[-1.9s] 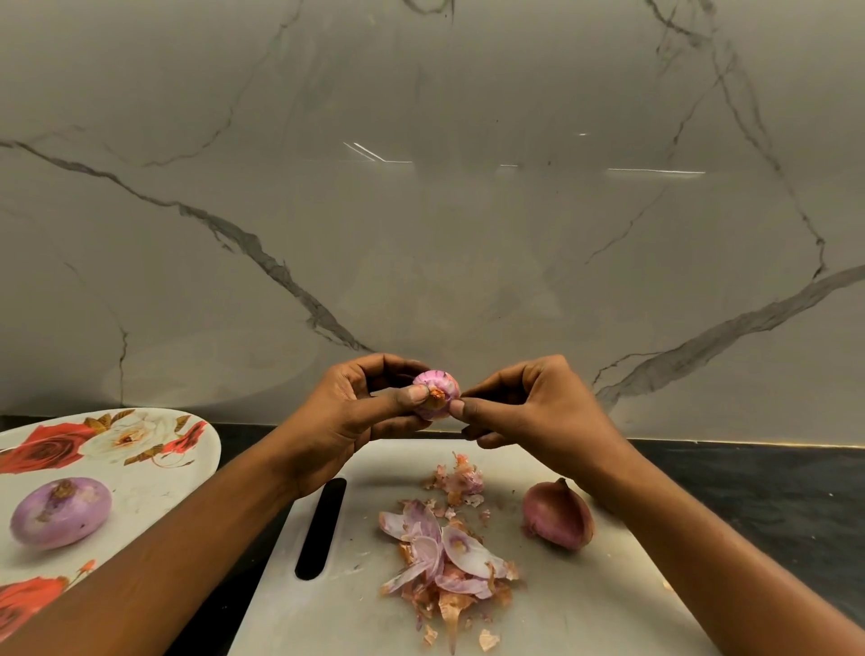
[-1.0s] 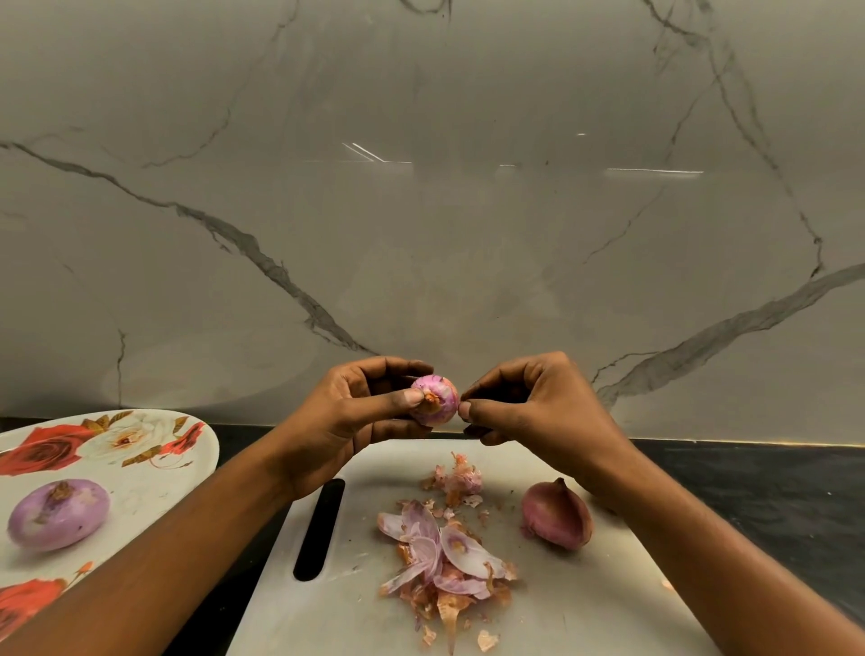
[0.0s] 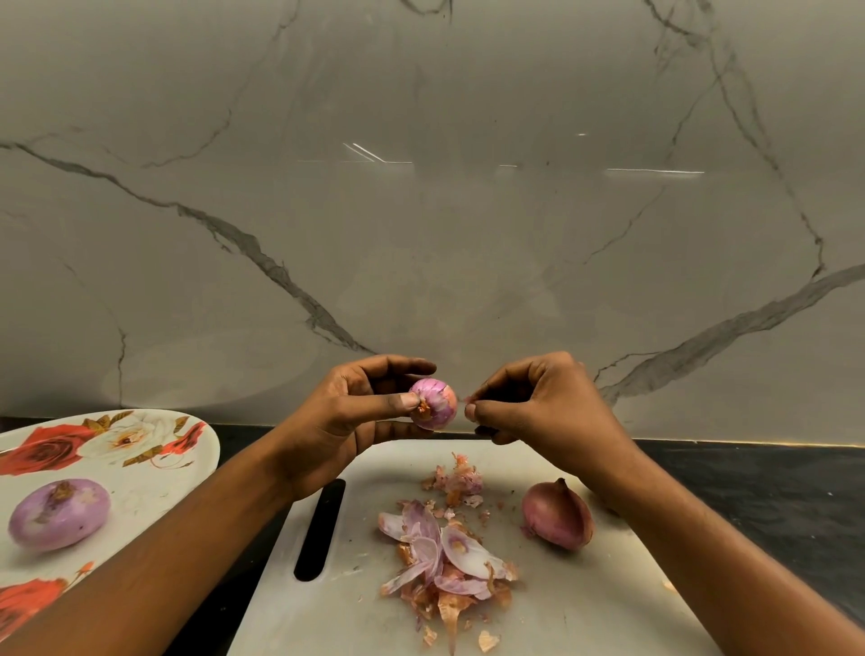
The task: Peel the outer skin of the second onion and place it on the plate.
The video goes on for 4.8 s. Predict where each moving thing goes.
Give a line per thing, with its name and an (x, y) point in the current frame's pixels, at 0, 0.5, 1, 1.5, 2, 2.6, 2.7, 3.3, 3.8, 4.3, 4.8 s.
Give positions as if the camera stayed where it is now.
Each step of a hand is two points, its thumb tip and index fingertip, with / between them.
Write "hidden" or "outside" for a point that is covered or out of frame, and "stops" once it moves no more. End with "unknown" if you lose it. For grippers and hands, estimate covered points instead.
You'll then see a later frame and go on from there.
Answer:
small black-handled knife: hidden hidden (472, 411) (470, 416) (467, 421) (468, 422) (466, 423) (463, 420) (467, 439) (468, 431) (470, 423)
left hand: (415, 404)/(430, 373) (421, 415)/(436, 386) (411, 399)/(433, 373) (416, 402)/(436, 376) (415, 401)/(437, 376) (421, 401)/(441, 377) (413, 400)/(440, 375) (423, 428)/(434, 375) (427, 444)/(436, 389) (426, 447)/(435, 391) (421, 440)/(432, 382)
right hand: (475, 409)/(476, 407) (459, 410)/(457, 410) (481, 397)/(470, 396) (463, 408)/(460, 402) (467, 409)/(462, 402) (470, 407)/(463, 401) (470, 405)/(461, 398) (464, 405)/(458, 411) (458, 421)/(458, 423) (451, 427)/(453, 425) (473, 403)/(465, 409)

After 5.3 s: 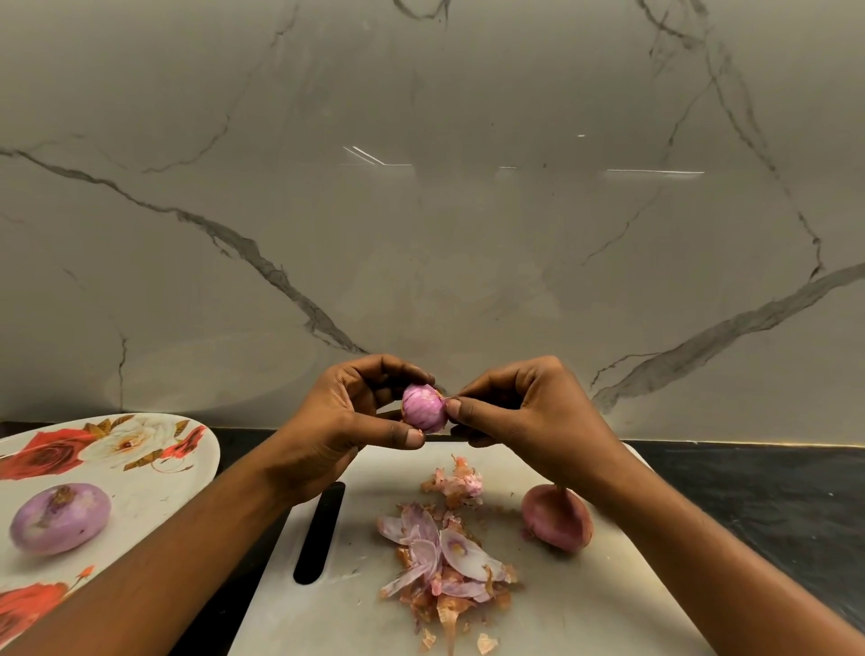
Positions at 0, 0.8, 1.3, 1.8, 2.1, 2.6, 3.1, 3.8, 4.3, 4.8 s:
small black-handled knife: (462, 429) (461, 400) (463, 413) (466, 427) (464, 417) (461, 409) (482, 406) (497, 393) (487, 405) (503, 390)
left hand: (427, 447)/(428, 385) (423, 445)/(428, 386) (419, 414)/(429, 369) (420, 429)/(428, 377) (420, 429)/(428, 376) (420, 426)/(426, 374) (435, 438)/(430, 390) (430, 435)/(425, 385) (439, 435)/(428, 388) (427, 425)/(423, 377)
right hand: (458, 407)/(453, 403) (474, 399)/(475, 405) (473, 399)/(462, 410) (463, 407)/(457, 409) (459, 396)/(458, 407) (465, 396)/(459, 399) (451, 411)/(448, 415) (465, 401)/(461, 396) (452, 412)/(453, 414) (477, 395)/(472, 400)

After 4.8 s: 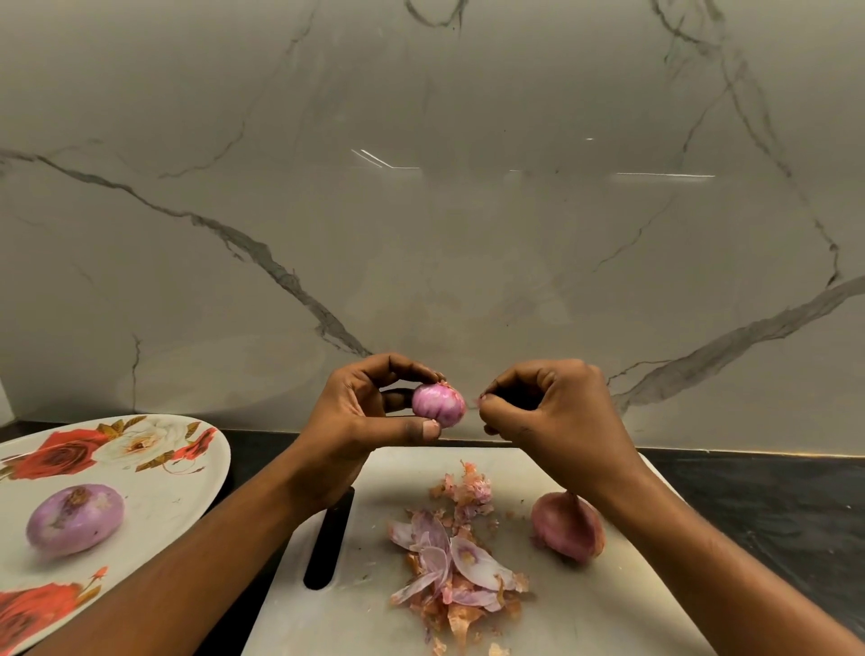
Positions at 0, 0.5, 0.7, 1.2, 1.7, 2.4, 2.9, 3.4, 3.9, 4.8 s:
small purple onion: (438, 403) (436, 405) (435, 409) (446, 421) (439, 401) (444, 406) (446, 407) (446, 412) (438, 399) (444, 409)
small black-handled knife: (514, 396) (499, 406) (497, 413) (504, 403) (497, 406) (498, 406) (501, 404) (504, 405) (503, 399) (513, 397)
left hand: (437, 431)/(433, 383) (434, 433)/(434, 384) (436, 437)/(437, 389) (442, 446)/(445, 396) (429, 409)/(445, 370) (429, 408)/(444, 383) (429, 409)/(448, 382) (431, 412)/(449, 388) (433, 411)/(440, 378) (430, 410)/(455, 383)
right hand: (487, 401)/(482, 406) (473, 412)/(463, 401) (467, 413)/(457, 405) (475, 406)/(472, 412) (480, 423)/(472, 406) (462, 418)/(459, 391) (479, 410)/(466, 391) (469, 413)/(463, 397) (470, 407)/(466, 393) (489, 397)/(483, 403)

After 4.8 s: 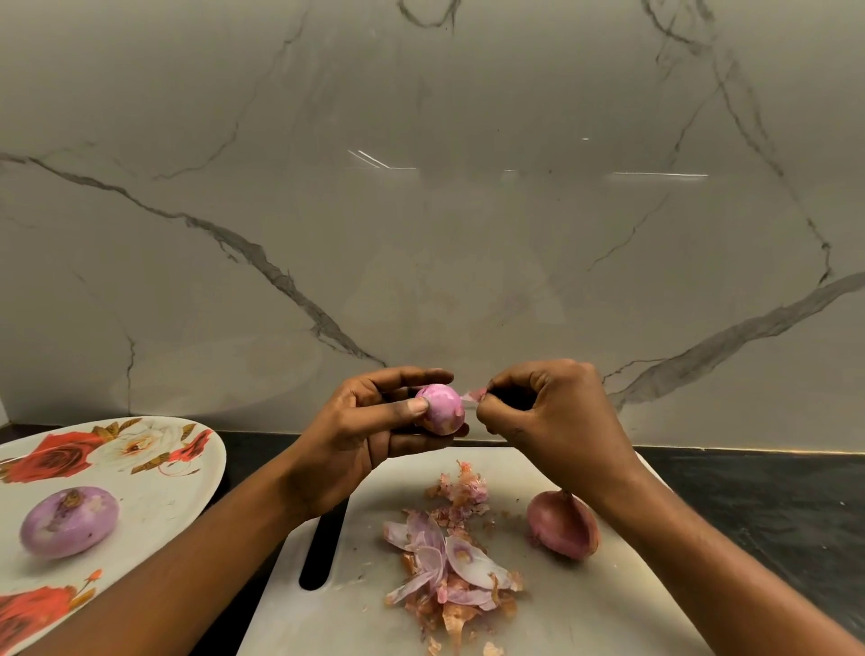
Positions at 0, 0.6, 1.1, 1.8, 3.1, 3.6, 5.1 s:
small purple onion: (439, 408) (426, 398) (434, 414) (444, 391) (439, 387) (434, 384) (438, 393)
small black-handled knife: (508, 396) (493, 438) hidden hidden (494, 390) (497, 391) (504, 372)
left hand: (425, 410)/(450, 383) (418, 385)/(429, 378) (431, 404)/(435, 395) (446, 392)/(447, 369) (415, 375)/(448, 369) (424, 390)/(432, 354) (415, 380)/(453, 369)
right hand: (484, 396)/(478, 403) (493, 413)/(473, 420) (457, 416)/(451, 407) (468, 394)/(466, 406) (468, 391)/(459, 389) (463, 399)/(461, 382) (478, 369)/(480, 382)

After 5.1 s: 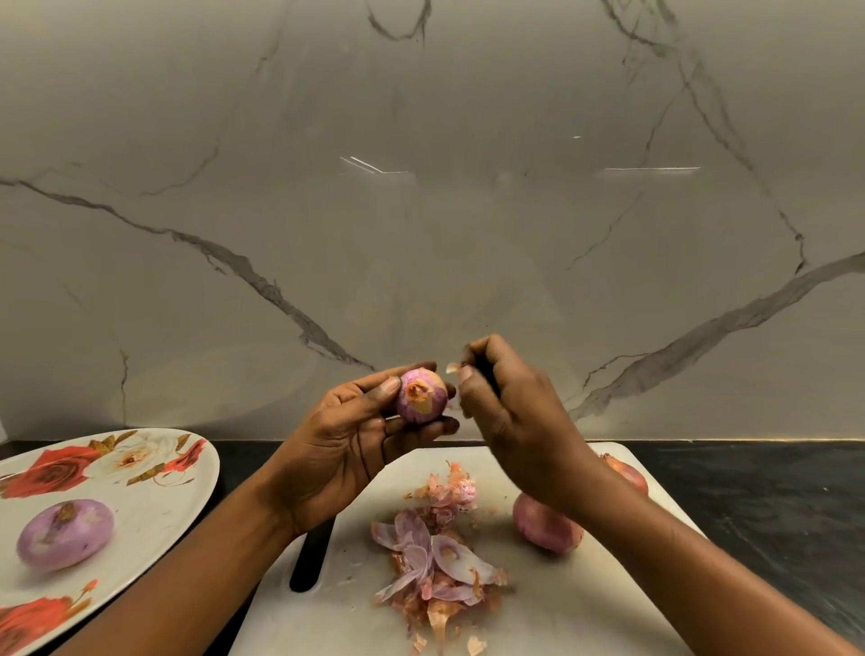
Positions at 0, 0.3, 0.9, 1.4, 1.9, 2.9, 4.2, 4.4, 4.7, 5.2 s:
small black-handled knife: (484, 372) (487, 389) (463, 412) (481, 393) (493, 393) (485, 399) (452, 425) (451, 424) (452, 427) (457, 430)
left hand: (398, 384)/(436, 371) (392, 383)/(422, 358) (416, 404)/(425, 379) (414, 395)/(435, 383) (390, 383)/(420, 368) (401, 392)/(423, 364) (411, 406)/(430, 363) (412, 406)/(431, 361) (414, 412)/(434, 365) (424, 422)/(433, 368)
right hand: (458, 370)/(461, 383) (455, 392)/(449, 388) (443, 402)/(446, 409) (452, 392)/(452, 404) (466, 401)/(469, 407) (465, 413)/(468, 407) (451, 412)/(446, 421) (447, 406)/(442, 418) (452, 412)/(447, 424) (456, 414)/(454, 426)

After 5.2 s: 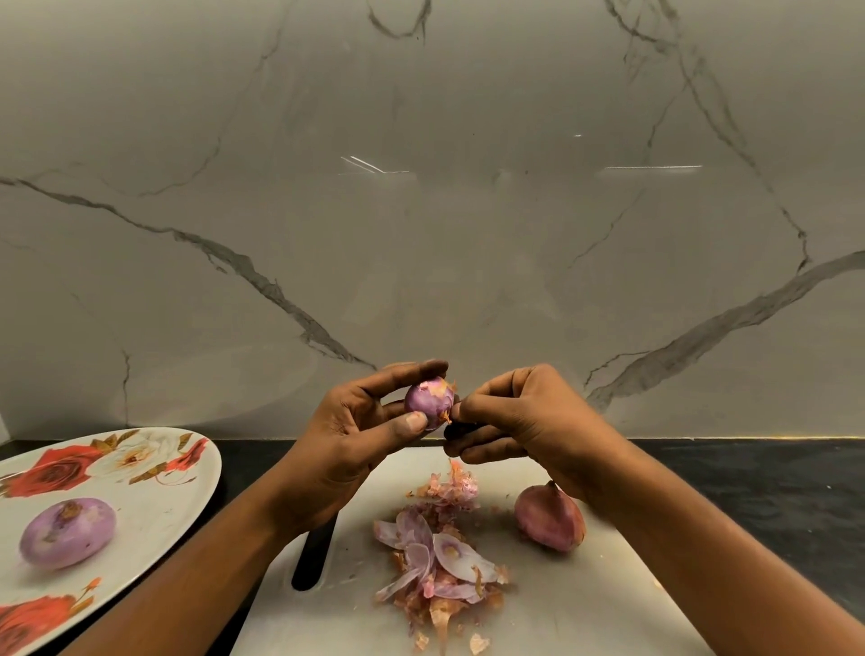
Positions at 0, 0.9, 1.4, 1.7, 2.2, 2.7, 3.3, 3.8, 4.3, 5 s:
small black-handled knife: (458, 429) (459, 425) (461, 423) (456, 424) (459, 431) (466, 423) (479, 385) (478, 398) hidden hidden
left hand: (426, 421)/(435, 366) (423, 422)/(430, 367) (418, 414)/(431, 366) (418, 421)/(426, 366) (427, 432)/(437, 375) (421, 418)/(436, 370) (409, 394)/(425, 358) (408, 391)/(434, 364) (397, 387)/(426, 378) (411, 400)/(436, 384)
right hand: (457, 412)/(456, 425) (458, 410)/(456, 421) (458, 405)/(462, 419) (456, 410)/(454, 418) (451, 415)/(458, 426) (462, 406)/(465, 421) (450, 395)/(452, 388) (458, 396)/(459, 407) (463, 408)/(459, 395) (450, 422)/(443, 396)

